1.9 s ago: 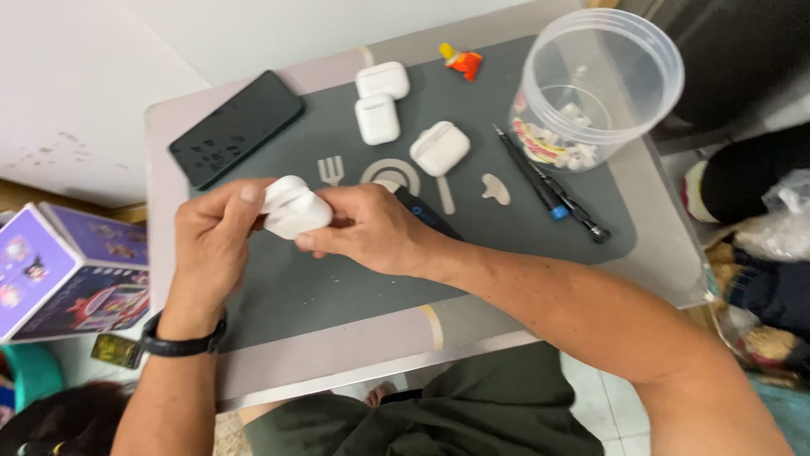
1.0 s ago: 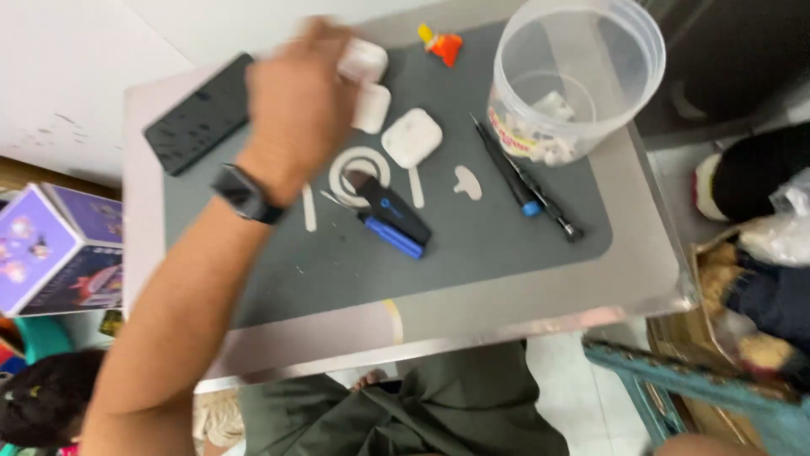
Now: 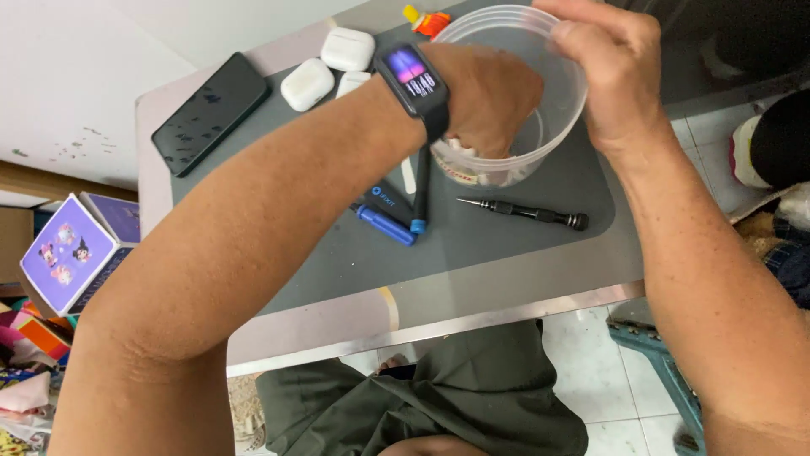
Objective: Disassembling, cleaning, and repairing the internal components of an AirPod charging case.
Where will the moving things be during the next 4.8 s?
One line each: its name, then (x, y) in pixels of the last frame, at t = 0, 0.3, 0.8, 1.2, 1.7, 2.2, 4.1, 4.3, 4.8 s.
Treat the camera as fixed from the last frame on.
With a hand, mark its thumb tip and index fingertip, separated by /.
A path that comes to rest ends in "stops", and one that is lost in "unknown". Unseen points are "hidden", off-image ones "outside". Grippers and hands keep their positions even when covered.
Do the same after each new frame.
clear plastic jar: (509, 101) (487, 105) (484, 106) (494, 107) (488, 119) stops
white AirPod earbud: hidden hidden (479, 137) (509, 102) (510, 84) (497, 75) (339, 260) (336, 257) (325, 274)
left hand: (491, 131)/(494, 127) (462, 143)/(450, 137) (498, 127)/(496, 128) (515, 77)/(509, 91) (512, 55)/(502, 73) (503, 37)/(488, 74) (331, 273)/(335, 251) (324, 272)/(328, 260) (329, 295)/(309, 273)
right hand: (566, 34)/(537, 6) (550, 33)/(551, 61) (555, 5)/(555, 48) (572, 14)/(544, 7) (566, 70)/(542, 39) (506, 105)/(502, 74) (689, 214)/(717, 164) (661, 221)/(672, 192) (480, 227)/(464, 205)

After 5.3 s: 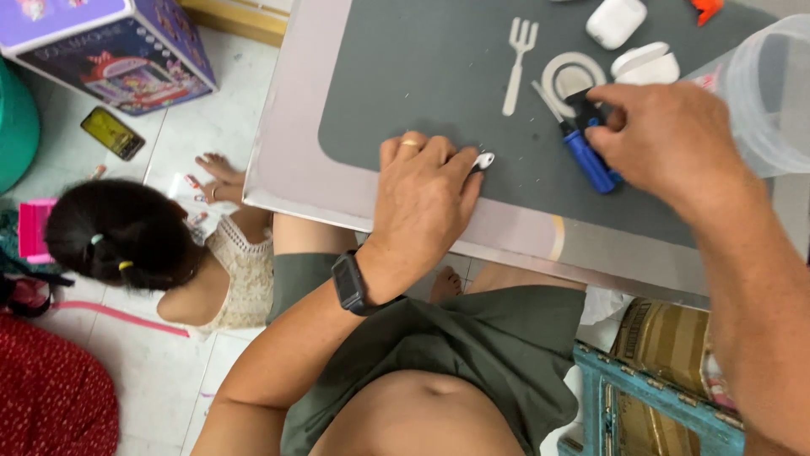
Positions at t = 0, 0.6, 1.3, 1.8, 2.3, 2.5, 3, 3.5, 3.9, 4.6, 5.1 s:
clear plastic jar: (757, 101) (757, 101) outside outside outside stops
white AirPod earbud: (483, 161) (514, 173) stops
small flat metal pry tool: hidden hidden hidden (668, 133) (670, 129) (665, 130) (694, 149) (496, 215) (538, 207) (535, 248) (648, 188)
left hand: (473, 173)/(472, 157) (476, 177)/(498, 131) (508, 202)/(496, 155) (508, 198)/(492, 153) (505, 206)/(497, 156) (503, 207)/(496, 157) (504, 211)/(499, 156) (526, 229)/(542, 204) (516, 221)/(537, 206) (517, 248)/(533, 233) (523, 305)/(523, 282)
right hand: (604, 132)/(600, 99) (703, 161)/(702, 124) (784, 176)/outside outside (673, 143)/(686, 138) (669, 148)/(673, 151) (683, 152)/(678, 144) (537, 204)/(510, 175) (550, 210)/(518, 207) (534, 238)/(533, 233) (647, 196)/(647, 186)

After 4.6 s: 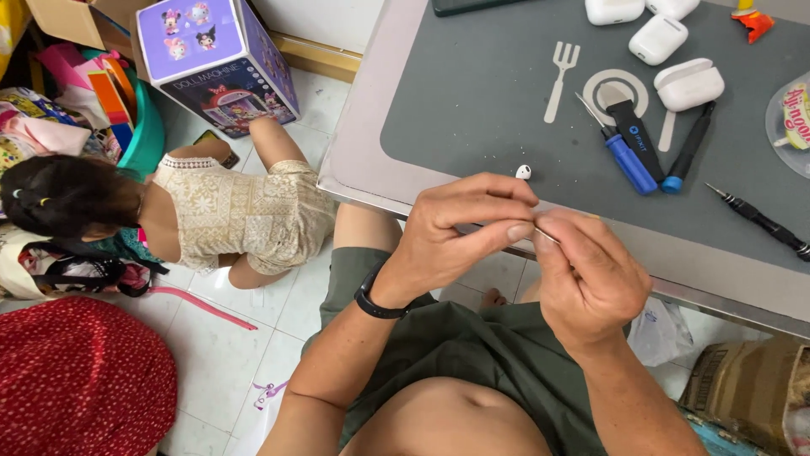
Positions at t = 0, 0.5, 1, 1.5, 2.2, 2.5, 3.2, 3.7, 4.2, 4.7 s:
white AirPod earbud: (523, 172) (523, 172) (515, 180) (515, 178) (508, 183) (507, 183) (506, 185) (507, 186) (522, 195) (509, 179)
small flat metal pry tool: (542, 231) (662, 192) (560, 184) (540, 172) (537, 172) (537, 173) (537, 176) (537, 177) (553, 166) (540, 165)
left hand: (524, 228)/(537, 213) (520, 266)/(522, 249) (518, 223)/(523, 160) (519, 208)/(526, 160) (518, 214)/(516, 172) (520, 213)/(514, 173) (516, 214)/(505, 185) (511, 209)/(501, 189) (504, 200)/(501, 199) (515, 215)/(510, 202)
right hand: (543, 225)/(542, 220) (661, 200)/(662, 190) (562, 192)/(561, 184) (544, 177)/(541, 174) (538, 178)/(538, 175) (540, 180)/(538, 182) (542, 182)/(543, 185) (540, 183)/(541, 185) (558, 167)/(552, 177) (542, 175)/(540, 174)

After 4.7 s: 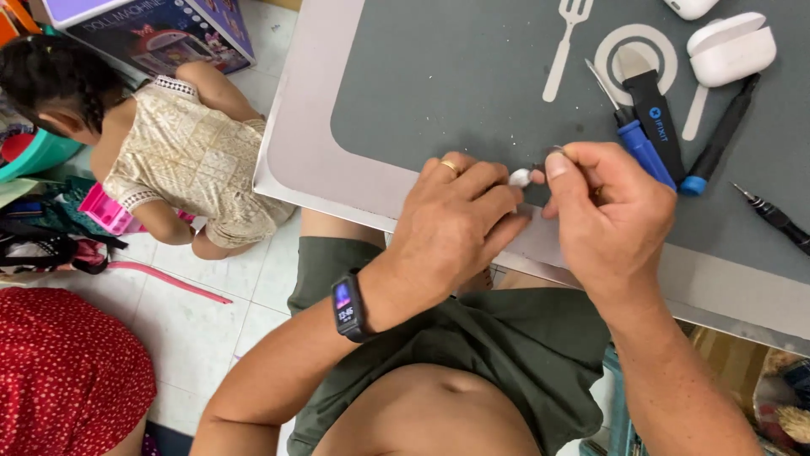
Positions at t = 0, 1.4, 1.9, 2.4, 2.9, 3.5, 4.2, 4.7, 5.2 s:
white AirPod earbud: (520, 179) (514, 187) (499, 113) (446, 55) (503, 132) (565, 147) (507, 116) (502, 113) (502, 173)
small flat metal pry tool: (556, 153) (568, 178) (574, 167) (580, 156) (587, 145) (593, 154) (530, 87) (530, 81) (568, 128)
left hand: (524, 221)/(518, 205) (499, 177)/(504, 169) (478, 138)/(480, 118) (434, 80)/(457, 83) (481, 141)/(490, 148) (537, 157)/(544, 163) (521, 128)/(515, 169) (521, 129)/(514, 173) (481, 190)/(482, 157)
right hand: (557, 166)/(555, 165) (566, 190)/(569, 191) unknown

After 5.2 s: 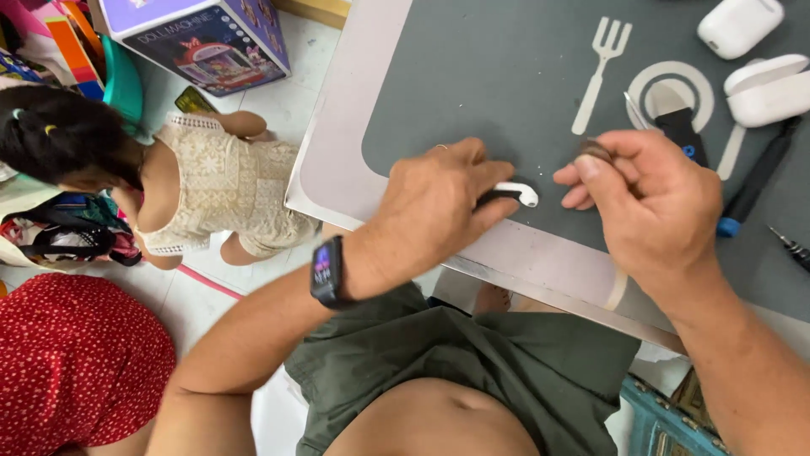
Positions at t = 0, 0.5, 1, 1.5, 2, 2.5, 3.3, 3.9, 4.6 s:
white AirPod earbud: (521, 193) (518, 205) (514, 208) (509, 209) (518, 214) (515, 216) (519, 216) (520, 209) (512, 211)
small flat metal pry tool: (592, 152) (574, 174) (557, 196) (573, 183) (568, 197) (563, 206) (554, 191) (552, 193) (542, 206)
left hand: (500, 208)/(502, 175) (495, 207)/(505, 196) (494, 206)/(498, 198) (487, 209)/(499, 199) (491, 218)/(510, 205) (487, 210)/(508, 203) (500, 228)/(509, 205) (502, 221)/(503, 212) (490, 215)/(504, 208)
right hand: (590, 163)/(590, 149) (556, 212)/(552, 203) (558, 206)/(556, 191) (575, 194)/(585, 170) (570, 203)/(565, 191) (558, 219)/(566, 203) (555, 203)/(553, 192) (555, 202)/(555, 193) (546, 211)/(542, 202)

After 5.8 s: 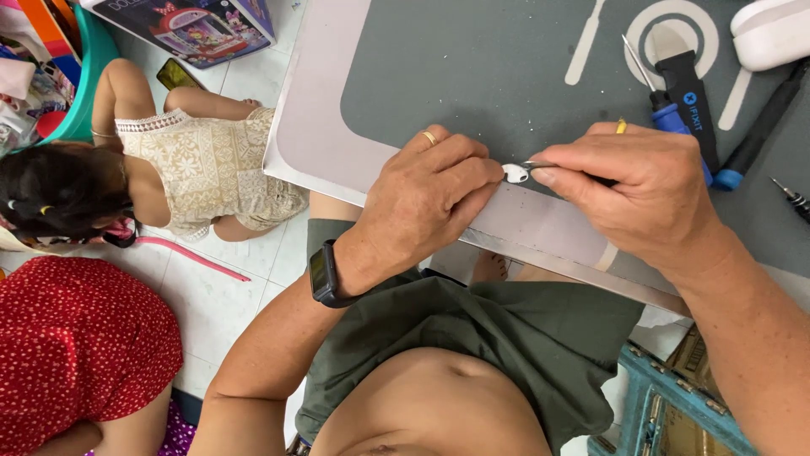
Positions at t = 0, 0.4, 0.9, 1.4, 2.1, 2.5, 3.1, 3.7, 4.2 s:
white AirPod earbud: (515, 174) (512, 173) (518, 177) (522, 165) (522, 143) (524, 147) (540, 151) (574, 144) (559, 139)
small flat metal pry tool: (538, 165) (538, 160) (550, 141) (548, 135) (548, 122) (553, 120) (575, 102) (579, 101) (583, 106)
left hand: (489, 184)/(499, 176) (485, 179)/(506, 167) (495, 180)/(508, 169) (508, 166)/(501, 161) (495, 158)/(501, 146) (505, 156)/(499, 145) (517, 161)/(523, 149) (543, 165)/(566, 145) (532, 139)/(539, 122)
right hand: (548, 171)/(543, 161) (543, 170)/(542, 163) (559, 153)/(557, 144) (567, 141)/(561, 133) (558, 136)/(548, 126) (559, 132)/(559, 120) (578, 122)/(573, 116) (577, 127)/(577, 114) (583, 131)/(581, 109)

